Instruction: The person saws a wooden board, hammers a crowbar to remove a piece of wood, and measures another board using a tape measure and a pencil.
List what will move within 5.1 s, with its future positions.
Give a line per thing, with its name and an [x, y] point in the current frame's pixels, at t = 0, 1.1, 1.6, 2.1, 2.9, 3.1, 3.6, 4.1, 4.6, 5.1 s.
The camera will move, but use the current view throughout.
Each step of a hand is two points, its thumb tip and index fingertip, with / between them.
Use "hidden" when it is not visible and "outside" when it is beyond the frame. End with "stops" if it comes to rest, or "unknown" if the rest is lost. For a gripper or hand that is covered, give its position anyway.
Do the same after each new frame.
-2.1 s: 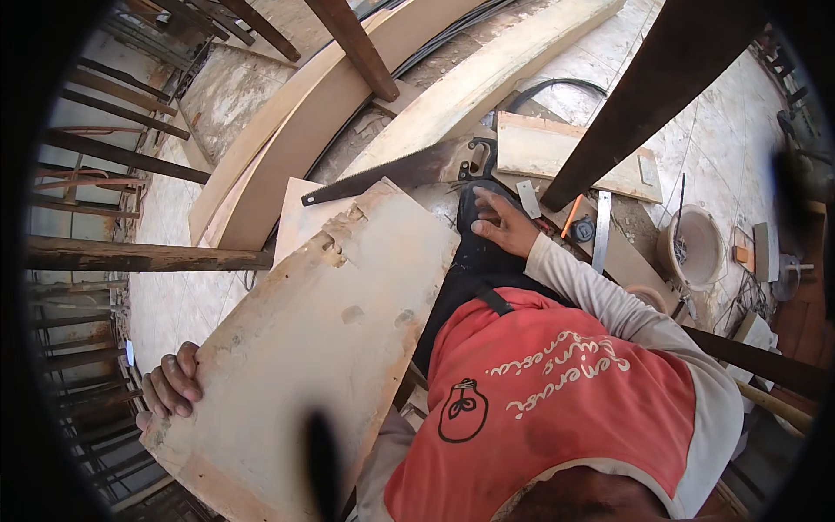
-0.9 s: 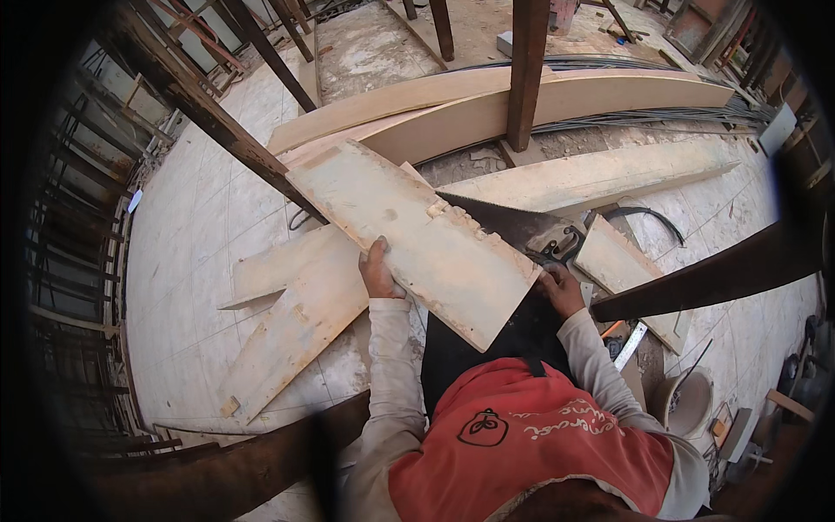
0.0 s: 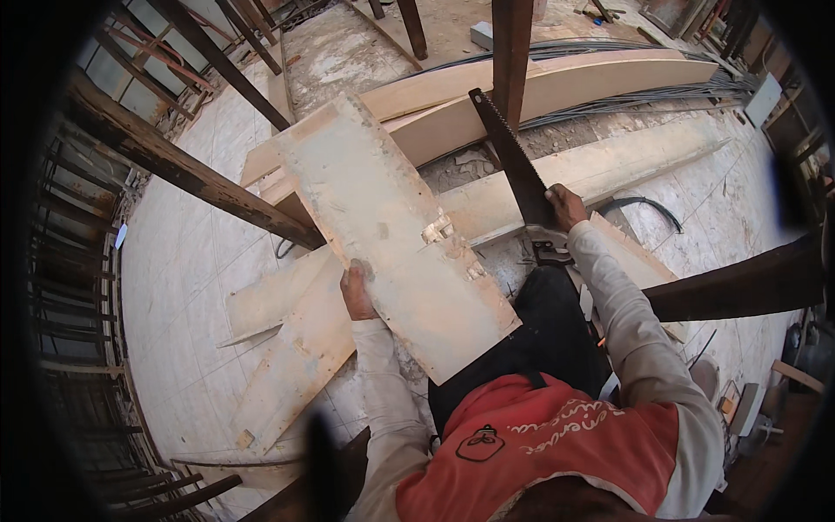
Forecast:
pale plywood board with a chipped edge: [388, 241] [414, 230] [418, 234] [418, 234] [418, 234] [418, 234] [418, 234] [418, 234] [418, 234] [443, 296]
tan plywood board with an angled end: [635, 268] [635, 268] [620, 263] [640, 259] [743, 402] [721, 422] [713, 433] [630, 223] [482, 279] [487, 280]
left hand: [357, 260]/[369, 248] [438, 267]/[427, 259] [442, 294]/[437, 286] [457, 304]/[457, 297] [590, 381]/[589, 366] [596, 387]/[593, 367] [598, 380]/[603, 360] [423, 264]/[446, 237] [343, 242]/[349, 228] [395, 283]/[384, 282]
right hand: [549, 193]/[552, 194] [613, 342]/[607, 341] [668, 319]/[666, 324] [693, 298]/[689, 296] unknown

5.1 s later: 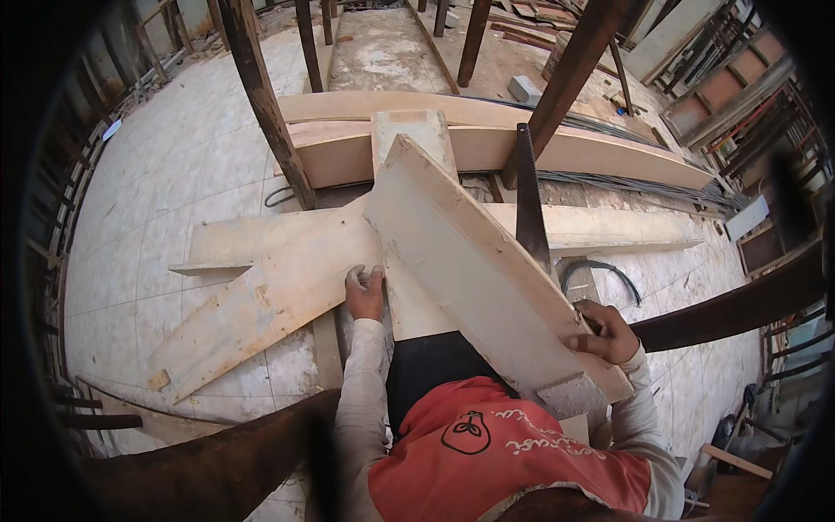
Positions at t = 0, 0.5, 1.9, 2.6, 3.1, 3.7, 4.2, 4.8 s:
pale plywood board with a chipped edge: [412, 294] [417, 205] hidden hidden hidden hidden hidden hidden
tan plywood board with an angled end: [485, 268] [468, 205] [420, 193] [428, 213] [429, 215] [428, 212] [427, 210] [426, 205]
left hand: [372, 266]/[359, 264] [429, 254]/[433, 255] [430, 264]/[440, 264] [430, 265]/[441, 265] [430, 265]/[442, 264] [427, 264]/[439, 263] [430, 265]/[439, 263] [404, 238]/[396, 236]
right hand: [572, 344]/[563, 314] [512, 264]/[518, 234] [458, 253]/[468, 221] [452, 250]/[462, 219] stops

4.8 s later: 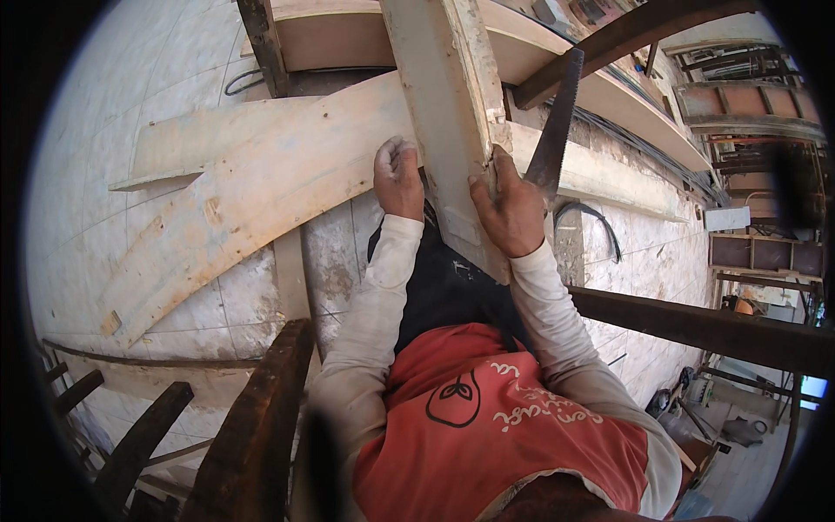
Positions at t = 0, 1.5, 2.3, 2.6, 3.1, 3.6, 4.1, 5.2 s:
tan plywood board with an angled end: [450, 111] [423, 124] [365, 114] [362, 113] [385, 124] [437, 110] [453, 78] [451, 64]
orange pencil: hidden hidden [530, 313] [542, 322] [560, 336] [511, 170] outside hidden
left hand: [411, 146]/[397, 139] [413, 56]/[400, 40] [365, 26]/[346, 34] [362, 32]/[348, 42] [374, 49]/[366, 47] [415, 67]/[401, 43] [429, 79]/[396, 48] [428, 83]/[397, 51]
right hand: [474, 181]/[493, 146] [588, 278]/[582, 262] [518, 334]/[523, 334] [525, 312]/[538, 306] [552, 339]/[553, 332] [520, 204]/[524, 185] [407, 16]/[406, 12] [404, 41]/[405, 45]

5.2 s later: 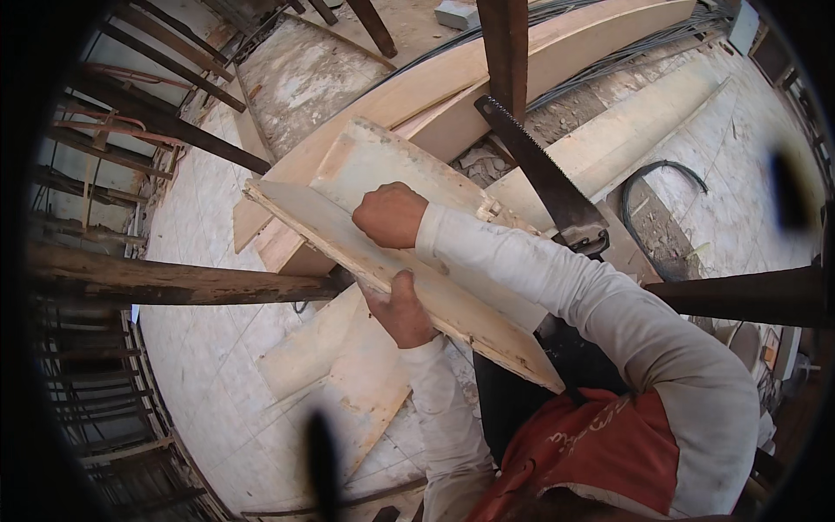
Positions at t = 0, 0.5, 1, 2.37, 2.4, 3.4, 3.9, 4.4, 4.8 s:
tan plywood board with an angled end: [398, 274] [411, 280] [432, 288] [376, 344] [373, 344] [339, 337] [374, 340] stops
orange pencil: hidden [380, 225] [565, 346] [622, 321] [618, 321] [652, 318] [666, 344] [572, 325] [563, 306]
tape measure: [664, 331] [664, 331] [664, 331] [664, 331] [664, 331] [657, 327] [649, 351] [541, 362] [532, 345]
left hand: [407, 269]/[370, 246] [407, 265]/[371, 243] [399, 261]/[373, 237] [315, 354]/[309, 337] [315, 354]/[310, 338] [312, 347]/[308, 344] [567, 348]/[568, 319] [532, 341]/[538, 336] [546, 343]/[538, 336]
right hand: [371, 220]/[375, 218] [400, 241]/[405, 235] [573, 354]/[572, 344] [620, 344]/[614, 340] [618, 344]/[613, 340] [648, 336]/[664, 315] [636, 364]/[646, 322] [553, 348]/[551, 343] [547, 324]/[548, 327]

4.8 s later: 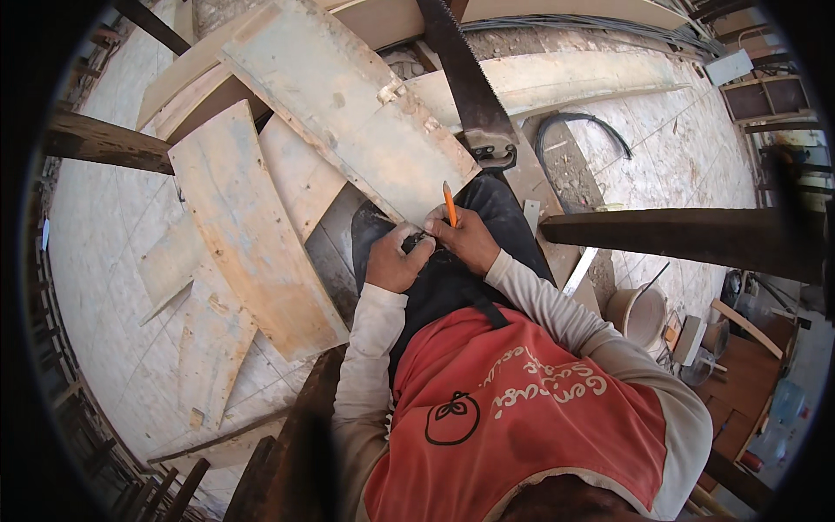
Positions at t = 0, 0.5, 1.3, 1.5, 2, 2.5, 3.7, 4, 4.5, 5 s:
orange pencil: [450, 205] [441, 136] [434, 142] [433, 142] [453, 138] [501, 168] [453, 178] stops
tape measure: [412, 244] [366, 222] [360, 213] stops
left hand: [428, 245]/[420, 238] [379, 214]/[374, 225] [379, 201]/[368, 227] stops
right hand: [430, 222]/[431, 228] [419, 156]/[425, 160] [415, 159]/[425, 162] [414, 160]/[424, 161] [442, 163]/[450, 147] [496, 179]/[478, 159] [438, 180]/[441, 171] stops

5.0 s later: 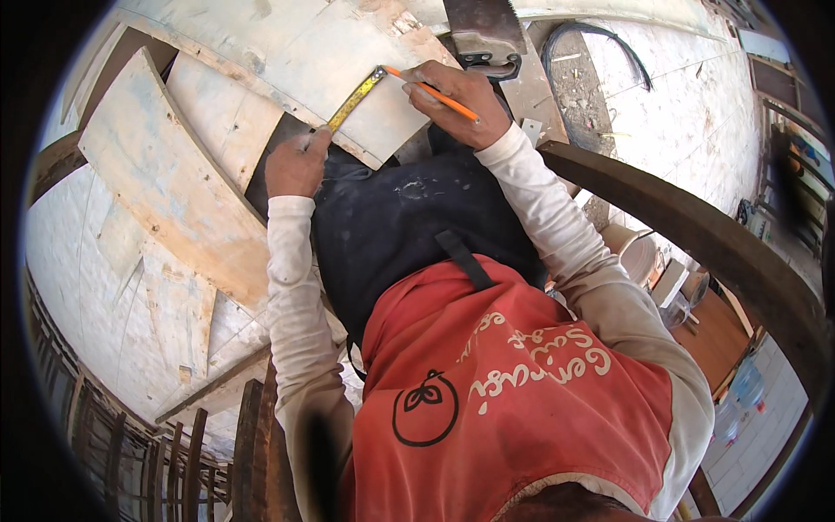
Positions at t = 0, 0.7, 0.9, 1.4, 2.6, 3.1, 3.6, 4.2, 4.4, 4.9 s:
orange pencil: [434, 94] [437, 100] [471, 107] [448, 136] [407, 121] [368, 43] [358, 12] outside outside outside
tape measure: [307, 145] [307, 148] [302, 148] [139, 86] [138, 49] stops
left hand: [325, 127]/[317, 154] [326, 130]/[316, 156] [313, 130]/[308, 157] [151, 47]/[150, 73] [148, 19]/[144, 48] stops
right hand: [407, 95]/[412, 81] [414, 99]/[414, 84] [446, 103]/[441, 88] [430, 134]/[425, 125] [385, 125]/[384, 118] [337, 48]/[340, 38] [325, 17]/[328, 7] outside outside outside

